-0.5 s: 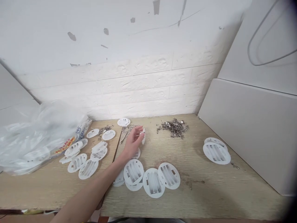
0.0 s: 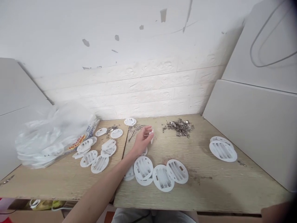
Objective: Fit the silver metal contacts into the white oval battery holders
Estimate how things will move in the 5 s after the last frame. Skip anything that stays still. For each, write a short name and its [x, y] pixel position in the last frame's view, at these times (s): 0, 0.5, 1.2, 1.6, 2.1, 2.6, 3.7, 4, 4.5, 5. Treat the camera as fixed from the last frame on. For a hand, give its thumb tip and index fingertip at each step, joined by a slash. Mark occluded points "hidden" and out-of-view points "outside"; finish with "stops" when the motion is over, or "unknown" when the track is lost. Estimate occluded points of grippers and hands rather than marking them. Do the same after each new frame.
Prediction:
white oval battery holder: [152, 136] [148, 132] [146, 133] [146, 133] [147, 133] [147, 135] [146, 131] [146, 132] [147, 137] [151, 133]
small blue-handled screwdriver: hidden [180, 113] [151, 133] [152, 132] [152, 132] [153, 133] [152, 132] [152, 133] hidden hidden
left hand: [153, 133]/[151, 128] [147, 127]/[149, 127] [146, 126]/[148, 129] [147, 126]/[149, 129] [147, 127]/[149, 129] [149, 129]/[151, 128] [145, 124]/[148, 129] [146, 125]/[147, 132] [150, 128]/[152, 134] [154, 131]/[154, 128]

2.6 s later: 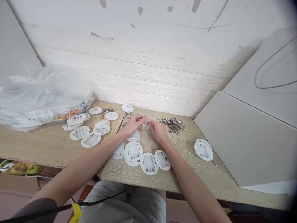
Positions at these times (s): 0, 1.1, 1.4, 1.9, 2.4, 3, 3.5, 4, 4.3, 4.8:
small blue-handled screwdriver: [148, 123] [149, 122] [148, 123] hidden hidden [149, 123] [149, 124] [148, 123] [148, 122] [156, 117]
left hand: [148, 118]/[149, 118] [146, 113]/[147, 119] [146, 114]/[145, 121] [150, 117]/[150, 124] [152, 121]/[152, 119] [147, 115]/[146, 121] [147, 116]/[147, 122] [150, 118]/[150, 121] [148, 116]/[148, 121] [146, 114]/[148, 116]
right hand: [149, 123]/[148, 126] [150, 122]/[148, 125] [149, 123]/[147, 126] [150, 124]/[148, 126] [149, 123]/[148, 127] [150, 124]/[147, 126] [150, 124]/[149, 129] [152, 126]/[150, 127] [149, 124]/[149, 127] [150, 119]/[150, 118]

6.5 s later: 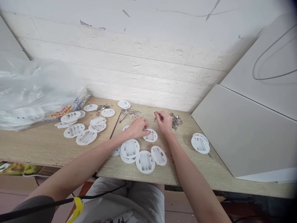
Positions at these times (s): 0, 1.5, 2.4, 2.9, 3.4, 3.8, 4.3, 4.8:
white oval battery holder: [150, 135] [150, 135] [144, 116] [144, 117] [146, 117] [146, 118] [165, 122] [204, 142]
left hand: [149, 132]/[146, 133] [148, 131]/[147, 131] [141, 117]/[142, 115] [140, 117]/[141, 115] [144, 115]/[143, 112] [144, 115]/[143, 113] [163, 118]/[162, 116] [200, 139]/[200, 135]
right hand: [156, 113]/[154, 115] [151, 115]/[149, 117] [146, 118]/[145, 116] [149, 115]/[147, 116] [150, 115]/[149, 113] [150, 114]/[149, 113] unknown

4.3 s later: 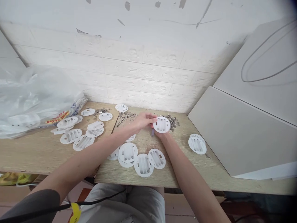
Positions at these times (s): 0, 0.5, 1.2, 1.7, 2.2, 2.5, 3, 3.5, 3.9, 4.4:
white oval battery holder: [161, 125] [201, 143] [198, 141] stops
white oval battery holder: [129, 137] [129, 137] [129, 137] [129, 137] [129, 137] [129, 137] [128, 134] [129, 135] [130, 132] [131, 125]
small blue-handled screwdriver: hidden [154, 128] [153, 128] [155, 128] [156, 128] hidden hidden hidden hidden [149, 116]
left hand: [160, 121]/[159, 119] [197, 140]/[196, 136] [192, 135]/[194, 128] [186, 138]/[191, 138] [158, 120]/[161, 119] [132, 120]/[134, 122] [130, 131]/[132, 131] [131, 131]/[133, 129] [133, 127]/[134, 126] [132, 121]/[132, 117]

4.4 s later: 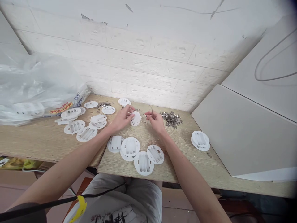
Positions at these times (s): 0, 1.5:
small blue-handled screwdriver: [152, 111] [141, 124]
right hand: [147, 115]/[145, 114] [145, 119]/[139, 118]

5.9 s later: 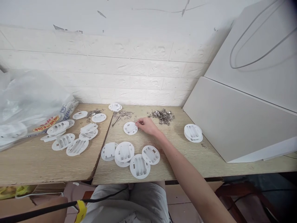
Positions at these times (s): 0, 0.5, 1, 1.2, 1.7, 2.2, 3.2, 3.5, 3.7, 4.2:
white oval battery holder: [130, 128] [130, 128] [130, 128] [130, 128] [128, 122] [129, 122] [132, 122] stops
right hand: [136, 124]/[136, 127] [136, 124]/[136, 128] [135, 124]/[135, 128] [135, 123]/[133, 126] [137, 116]/[136, 119] [134, 117]/[134, 119] [135, 117]/[138, 121] stops

